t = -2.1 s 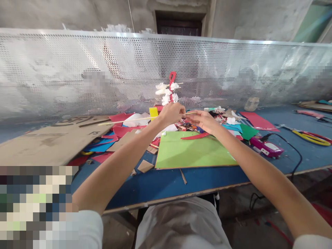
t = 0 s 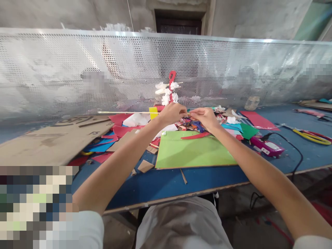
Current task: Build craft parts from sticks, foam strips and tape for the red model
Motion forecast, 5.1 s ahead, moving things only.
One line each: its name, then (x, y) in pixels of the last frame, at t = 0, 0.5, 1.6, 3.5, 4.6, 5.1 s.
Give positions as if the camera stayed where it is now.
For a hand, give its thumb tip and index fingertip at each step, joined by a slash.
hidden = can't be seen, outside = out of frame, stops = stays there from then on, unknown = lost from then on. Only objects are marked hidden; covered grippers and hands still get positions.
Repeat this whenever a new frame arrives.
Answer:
long thin wooden stick: (144, 113) (140, 114) (144, 114) (165, 137) stops
tangled bundle of black cord: hidden hidden hidden hidden (204, 92) (208, 105)
left hand: (187, 114)/(186, 116) (188, 114)/(187, 116) (182, 119)/(182, 122) (175, 136)/(179, 138) (205, 98)/(204, 102) (181, 91)/(182, 98)
right hand: (189, 113)/(190, 113) (190, 113)/(188, 114) (188, 122)/(187, 124) unknown

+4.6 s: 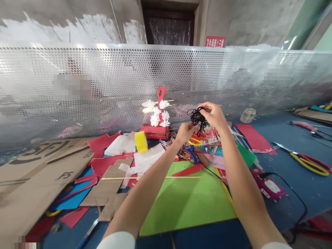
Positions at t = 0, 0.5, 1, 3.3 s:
tangled bundle of black cord: (198, 119) (202, 132) (204, 135) (203, 141)
left hand: (199, 127)/(198, 128) (171, 122)/(172, 127) (109, 113)/(111, 120) (121, 135)/(124, 132)
right hand: (201, 110)/(197, 108) (201, 127)/(198, 127) (208, 128)/(206, 127) (183, 135)/(183, 137)

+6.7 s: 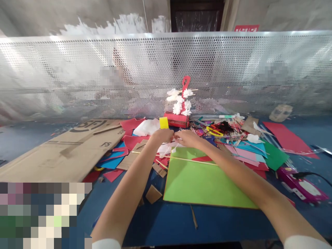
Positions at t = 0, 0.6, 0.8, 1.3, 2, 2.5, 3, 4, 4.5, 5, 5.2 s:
tangled bundle of black cord: (224, 128) (223, 127) (223, 128) (223, 127) (223, 128) (223, 128) (224, 127) (227, 127) (238, 130) (241, 131) (239, 134)
right hand: (177, 141)/(174, 139) (174, 140)/(172, 139) (174, 138)/(173, 138) (177, 137)/(178, 140) (177, 137)/(180, 141) (180, 137)/(182, 140) (179, 132)/(179, 134) (228, 116)/(226, 117) (251, 105)/(248, 107) (224, 117)/(224, 121) (220, 116)/(220, 120)

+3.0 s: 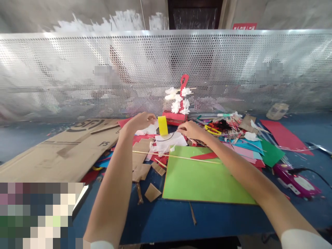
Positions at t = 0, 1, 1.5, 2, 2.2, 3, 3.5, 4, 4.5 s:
tangled bundle of black cord: (222, 126) (225, 126) (236, 129) (238, 129) (236, 132) (235, 134) (235, 128) (237, 112) (148, 122)
right hand: (178, 131)/(178, 133) (226, 114)/(224, 116) (248, 103)/(246, 105) (222, 115)/(222, 119) (217, 114)/(218, 119) (225, 113)/(224, 116) (227, 115)/(227, 115) (229, 110)/(227, 111) (147, 117)/(143, 113)

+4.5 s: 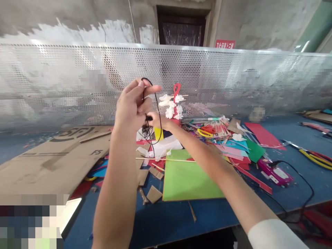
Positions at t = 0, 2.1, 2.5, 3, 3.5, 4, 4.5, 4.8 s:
long thin wooden stick: (171, 160) (171, 160) (169, 161) (158, 158) (158, 156) (154, 157) (152, 157) (149, 160)
tangled bundle of black cord: (147, 127) (133, 150) (137, 152) (137, 151) (141, 146) stops
left hand: (146, 82)/(147, 88) (165, 145)/(165, 145) (181, 160)/(179, 161) (172, 152)/(170, 151) (171, 151)/(170, 150) (171, 151)/(170, 150) (182, 148)/(183, 142) (191, 144)/(192, 140)
right hand: (144, 123)/(140, 120) (178, 141)/(172, 139) (190, 148)/(186, 143) (198, 141)/(196, 140) (198, 141)/(198, 139) (198, 139)/(198, 136) (195, 140)/(197, 137) (194, 141)/(195, 138)

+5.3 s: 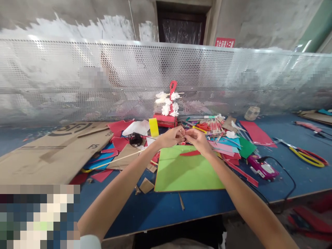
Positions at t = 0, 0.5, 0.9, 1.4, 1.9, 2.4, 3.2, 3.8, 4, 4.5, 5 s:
left hand: (185, 140)/(183, 136) (185, 140)/(183, 137) (185, 139)/(185, 138) (184, 140)/(183, 139) (184, 141)/(183, 140) (180, 136)/(180, 137) (182, 152)/(180, 148) (180, 154)/(187, 139) (179, 149)/(182, 136) (187, 148)/(189, 146) (184, 126)/(184, 131)

